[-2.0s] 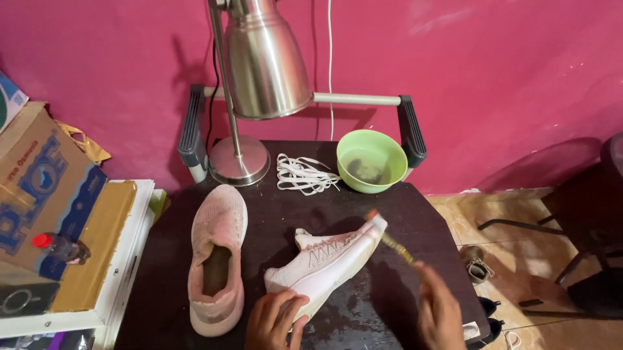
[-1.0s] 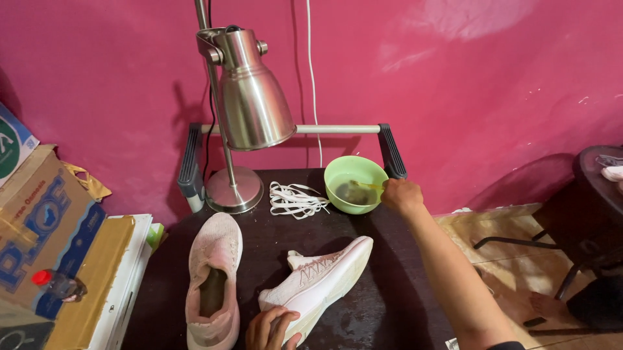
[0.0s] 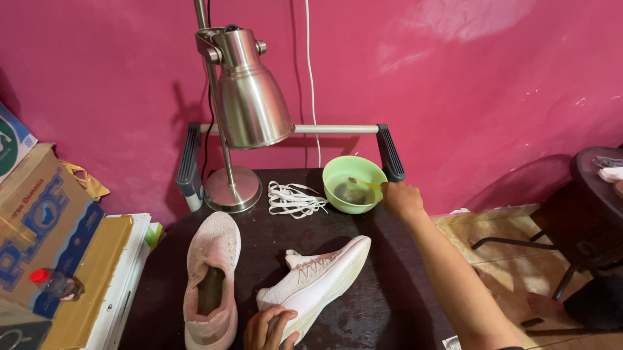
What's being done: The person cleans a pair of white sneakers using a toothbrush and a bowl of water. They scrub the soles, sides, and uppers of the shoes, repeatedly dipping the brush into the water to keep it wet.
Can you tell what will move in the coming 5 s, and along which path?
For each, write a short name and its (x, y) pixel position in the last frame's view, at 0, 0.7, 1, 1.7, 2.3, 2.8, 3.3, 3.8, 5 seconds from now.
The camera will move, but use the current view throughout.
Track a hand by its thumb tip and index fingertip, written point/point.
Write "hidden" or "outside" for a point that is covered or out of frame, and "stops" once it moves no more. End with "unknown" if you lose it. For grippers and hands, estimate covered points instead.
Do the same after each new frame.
white sneaker: (314, 283) (315, 282) (332, 273) stops
yellow toothbrush: (366, 184) (367, 184) (369, 182) (373, 172) (376, 176) (376, 177) (379, 181) (381, 179) (391, 175)
left hand: (297, 327)/(294, 314) (298, 333)/(296, 315) (329, 255)/(333, 242) (344, 191)/(348, 189) (352, 170)/(353, 169) (361, 171)/(358, 169) (358, 175)/(357, 174) (354, 169)/(360, 169) (352, 198)/(354, 187)
right hand: (390, 193)/(388, 195) (388, 191)/(386, 195) (390, 188)/(386, 190) (397, 182)/(388, 183) (405, 188)/(392, 187) (409, 195)/(395, 195) (407, 196)/(394, 195) (411, 197)/(398, 197) (419, 197)/(408, 194)

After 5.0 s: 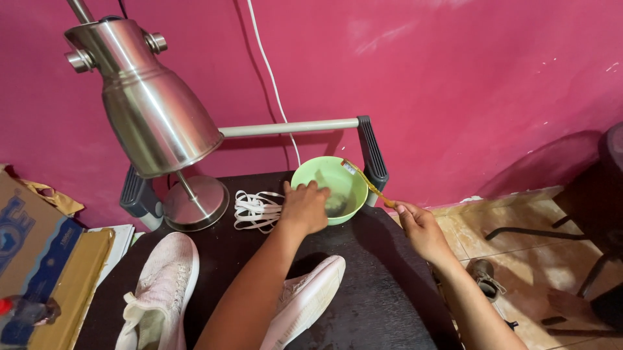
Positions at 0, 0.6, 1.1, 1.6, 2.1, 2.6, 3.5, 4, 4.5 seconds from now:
white sneaker: (302, 302) (302, 302) (302, 302) (302, 302) (277, 319) (260, 338) (257, 331) (252, 326) (264, 322)
yellow toothbrush: (368, 183) (370, 184) (366, 188) (350, 201) (380, 304) outside outside (290, 348) (279, 338)
left hand: (323, 212)/(327, 198) (323, 193)/(323, 199) (320, 199)/(325, 198) (284, 315)/(302, 264) (269, 340)/(285, 277) (240, 343)/(248, 291) (230, 340)/(245, 291) (220, 339)/(242, 287) (229, 330)/(253, 293)
right hand: (401, 209)/(388, 205) (401, 209)/(388, 205) (396, 212)/(385, 207) (374, 218)/(374, 232) (385, 346)/(375, 330) outside outside outside outside

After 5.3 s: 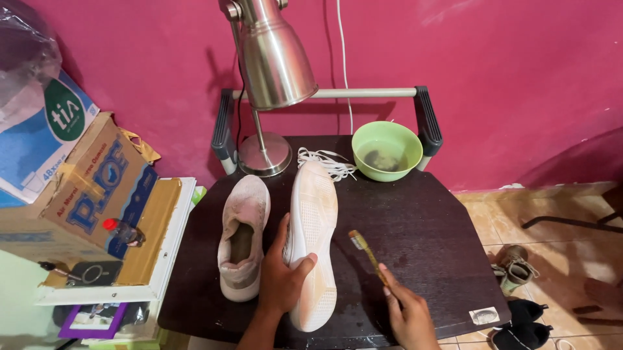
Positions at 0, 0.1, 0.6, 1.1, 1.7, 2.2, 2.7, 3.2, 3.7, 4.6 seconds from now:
white sneaker: (312, 243) (312, 244) (313, 230) (305, 208) (313, 201) (310, 192) (311, 189) (308, 188) (313, 210) (309, 218)
yellow toothbrush: (370, 256) (376, 256) (383, 264) (382, 260) (375, 261) (375, 261) (376, 260) (387, 267) (352, 286) (354, 281)
left hand: (311, 257)/(287, 213) (310, 259)/(287, 214) (305, 260)/(277, 213) (302, 251)/(265, 206) (314, 245)/(284, 198) (313, 243)/(282, 198) (316, 241)/(286, 196) (310, 226)/(273, 186) (307, 230)/(284, 193) (299, 228)/(285, 196)
right hand: (385, 293)/(383, 266) (392, 291)/(389, 266) (395, 298)/(394, 274) (392, 293)/(391, 270) (385, 294)/(385, 269) (383, 295)/(385, 268) (384, 295)/(385, 268) (399, 300)/(401, 279) (385, 310)/(372, 296) (390, 306)/(375, 292)

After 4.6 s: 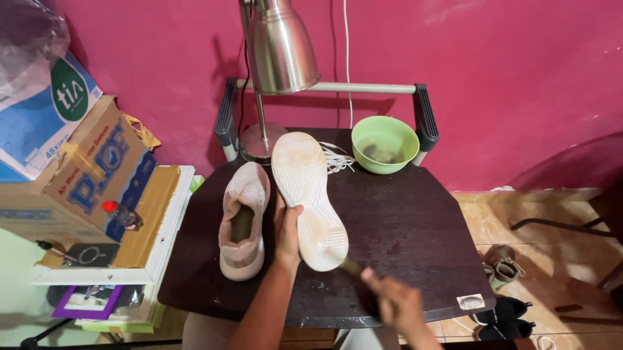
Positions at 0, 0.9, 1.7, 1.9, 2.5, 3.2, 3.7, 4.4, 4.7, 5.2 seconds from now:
white sneaker: (309, 200) (314, 208) (323, 228) (325, 234) (325, 243) (316, 260) (303, 276) (301, 317) (302, 332) (307, 334)
yellow toothbrush: (349, 264) (348, 243) (330, 260) (323, 277) (338, 235) (353, 200) (351, 216) (354, 260) (348, 272) (368, 268)
left hand: (299, 209)/(286, 180) (298, 201)/(290, 182) (305, 212)/(307, 194) (307, 218)/(312, 198) (302, 229)/(311, 209) (292, 244)/(304, 220) (276, 261)/(290, 233) (271, 305)/(286, 270) (269, 320)/(285, 281) (272, 321)/(288, 282)
right hand: (382, 288)/(368, 274) (386, 271)/(368, 257) (370, 270)/(343, 261) (376, 285)/(339, 277) (384, 251)/(356, 235) (399, 236)/(371, 210) (395, 257)/(372, 229) (394, 305)/(374, 278) (396, 324)/(369, 294) (415, 325)/(388, 293)

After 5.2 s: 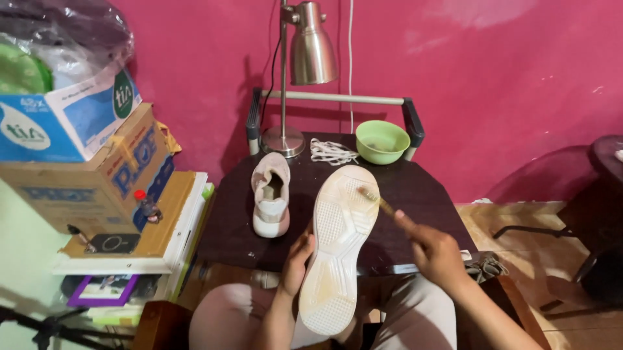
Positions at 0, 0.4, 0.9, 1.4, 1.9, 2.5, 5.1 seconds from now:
white sneaker: (338, 250) (318, 251) (336, 225) (349, 206) (339, 198) (339, 202) hidden
yellow toothbrush: (382, 203) (346, 235) (365, 215) (375, 199) (372, 200) (366, 205) (384, 191)
left hand: (313, 236)/(320, 216) (295, 238)/(303, 218) (315, 214)/(328, 200) (332, 196)/(344, 185) (319, 188)/(331, 178) (319, 191)/(328, 182) unknown
right hand: (419, 244)/(398, 217) (388, 257)/(367, 239) (402, 237)/(383, 218) (412, 222)/(394, 203) (406, 219)/(389, 202) (400, 223)/(383, 208) (412, 221)/(395, 200)

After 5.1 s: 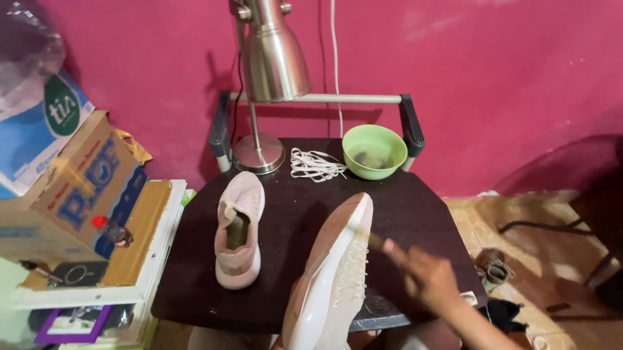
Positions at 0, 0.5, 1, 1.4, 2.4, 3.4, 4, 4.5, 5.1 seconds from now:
white sneaker: hidden hidden (326, 277) (329, 248) (330, 247) (322, 263) (355, 235) (346, 242) (341, 240)
yellow toothbrush: (370, 238) (378, 224) (369, 248) (357, 275) (352, 274) (390, 221) (430, 202) (430, 201) (418, 208)
right hand: (404, 277)/(383, 254) (405, 270)/(390, 251) (411, 262)/(399, 255) (414, 294)/(390, 279) (404, 285)/(377, 271) (420, 258)/(416, 266) (441, 231)/(438, 212) (441, 228)/(438, 211) (433, 234)/(426, 214)

